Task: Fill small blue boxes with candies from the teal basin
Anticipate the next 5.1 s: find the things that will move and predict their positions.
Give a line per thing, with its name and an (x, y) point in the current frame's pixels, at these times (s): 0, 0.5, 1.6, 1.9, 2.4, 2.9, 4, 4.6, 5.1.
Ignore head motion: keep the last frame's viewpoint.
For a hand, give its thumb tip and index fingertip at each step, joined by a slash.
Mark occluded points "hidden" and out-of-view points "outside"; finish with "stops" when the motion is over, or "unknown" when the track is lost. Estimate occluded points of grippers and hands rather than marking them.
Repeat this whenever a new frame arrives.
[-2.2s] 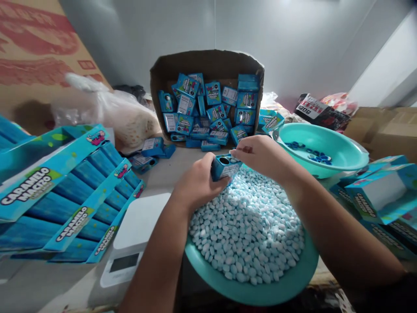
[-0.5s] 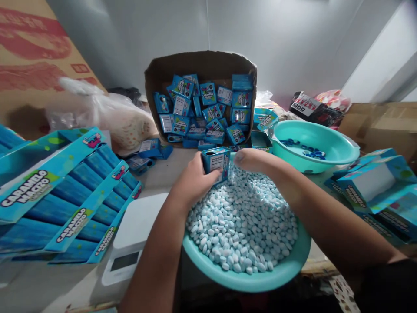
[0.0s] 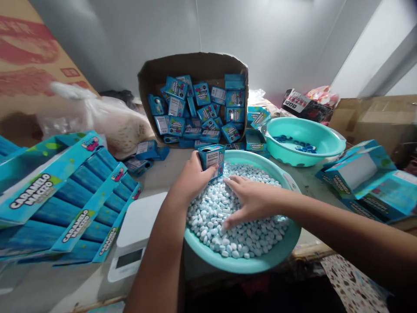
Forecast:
small blue candy box: (212, 160) (213, 161) (218, 164) stops
handful of pale blue candies: hidden (237, 186) (220, 137) (220, 143) (221, 143) (223, 145) (217, 142) (215, 141) hidden
left hand: (217, 164)/(208, 156) (218, 166)/(209, 158) (224, 174)/(215, 166) (225, 174)/(215, 164) (226, 174)/(217, 163) (226, 174)/(219, 161) stops
right hand: (224, 223)/(222, 184) (237, 200)/(225, 179) (207, 119)/(217, 118) (207, 123)/(216, 124) (209, 123)/(218, 126) (209, 121)/(220, 126) (209, 117)/(220, 133) (210, 115)/(218, 135) (208, 120)/(214, 142)

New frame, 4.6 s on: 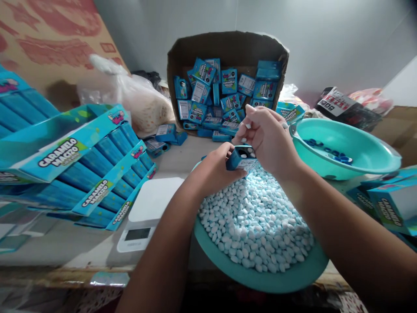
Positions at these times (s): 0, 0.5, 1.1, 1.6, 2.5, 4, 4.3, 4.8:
left hand: (247, 173)/(241, 154) (247, 172)/(239, 154) (247, 172)/(236, 155) (246, 171)/(234, 155) (246, 171)/(238, 151) (243, 165)/(234, 151) stops
right hand: (249, 97)/(250, 125) (245, 103)/(243, 133) (256, 94)/(233, 114) (230, 131)/(229, 144) (226, 133)/(229, 143) (250, 141)/(247, 148) (240, 141)/(237, 145) (246, 137)/(240, 136)

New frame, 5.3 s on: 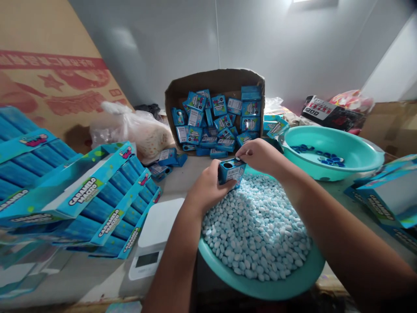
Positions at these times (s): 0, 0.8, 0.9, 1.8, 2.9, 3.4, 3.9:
small blue candy box: (231, 171) (225, 170) (218, 163) (160, 201) hidden (178, 207) (186, 200)
left hand: (236, 181)/(228, 168) (230, 176)/(222, 166) (221, 172)/(210, 160) (167, 201)/(149, 198) (194, 191)/(196, 195) (170, 202)/(183, 184) (194, 212)/(189, 184)
right hand: (242, 156)/(236, 159) (230, 151)/(227, 150) (236, 142)/(231, 146) (231, 204)/(227, 201) (238, 185)/(234, 182) (240, 184)/(237, 185) (240, 186)/(237, 186)

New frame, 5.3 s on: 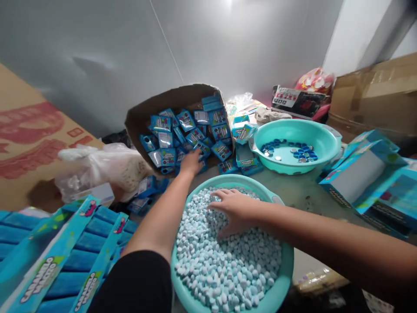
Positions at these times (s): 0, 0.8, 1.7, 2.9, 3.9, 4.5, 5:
small blue candy box: hidden (203, 206) (202, 207) (211, 213) stops
black printed cardboard tray: (179, 130) (174, 132) (184, 137) (170, 141) (157, 135) (157, 131) (154, 123)
pile of small blue boxes: (186, 139) (180, 141) (184, 134) (173, 147) (174, 158) (172, 169) (174, 172)
left hand: (201, 162)/(200, 151) (195, 210)/(195, 194) (195, 208)/(194, 194) (209, 228)/(206, 199) (134, 130)/(138, 124) (137, 126)/(138, 120) (127, 110)/(129, 104)
right hand: (217, 239)/(206, 208) (201, 128)/(204, 117) (214, 129)/(218, 125) (233, 157)/(231, 149) (220, 148)/(223, 145) (218, 139)/(221, 135) (216, 136)/(219, 134)

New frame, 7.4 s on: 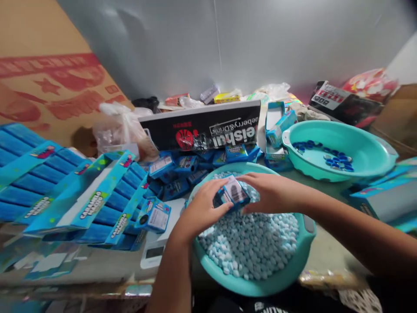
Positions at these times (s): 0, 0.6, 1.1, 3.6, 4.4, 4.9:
small blue candy box: (233, 194) (222, 183) (227, 184) hidden (235, 183) (230, 184)
handful of pale blue candies: hidden hidden hidden (234, 174) (228, 184) hidden
left hand: (231, 207)/(230, 182) (228, 193)/(228, 171) (228, 194)/(225, 181) unknown
right hand: (244, 207)/(234, 181) (236, 180)/(234, 177) (246, 234)/(238, 196) (225, 159)/(237, 158) (232, 151)/(224, 170) (232, 180)/(232, 185)

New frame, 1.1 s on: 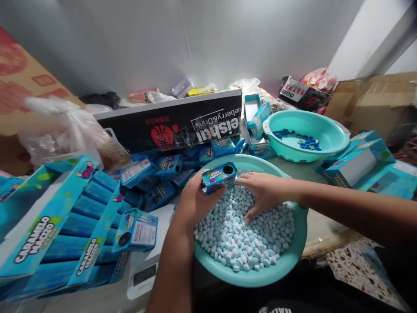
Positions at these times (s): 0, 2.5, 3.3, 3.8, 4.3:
handful of pale blue candies: hidden (230, 163) (225, 175) hidden hidden
right hand: (247, 223)/(232, 188) (219, 148)/(232, 145) (227, 138)/(219, 160) (228, 171)/(228, 176) (225, 163)/(230, 165)

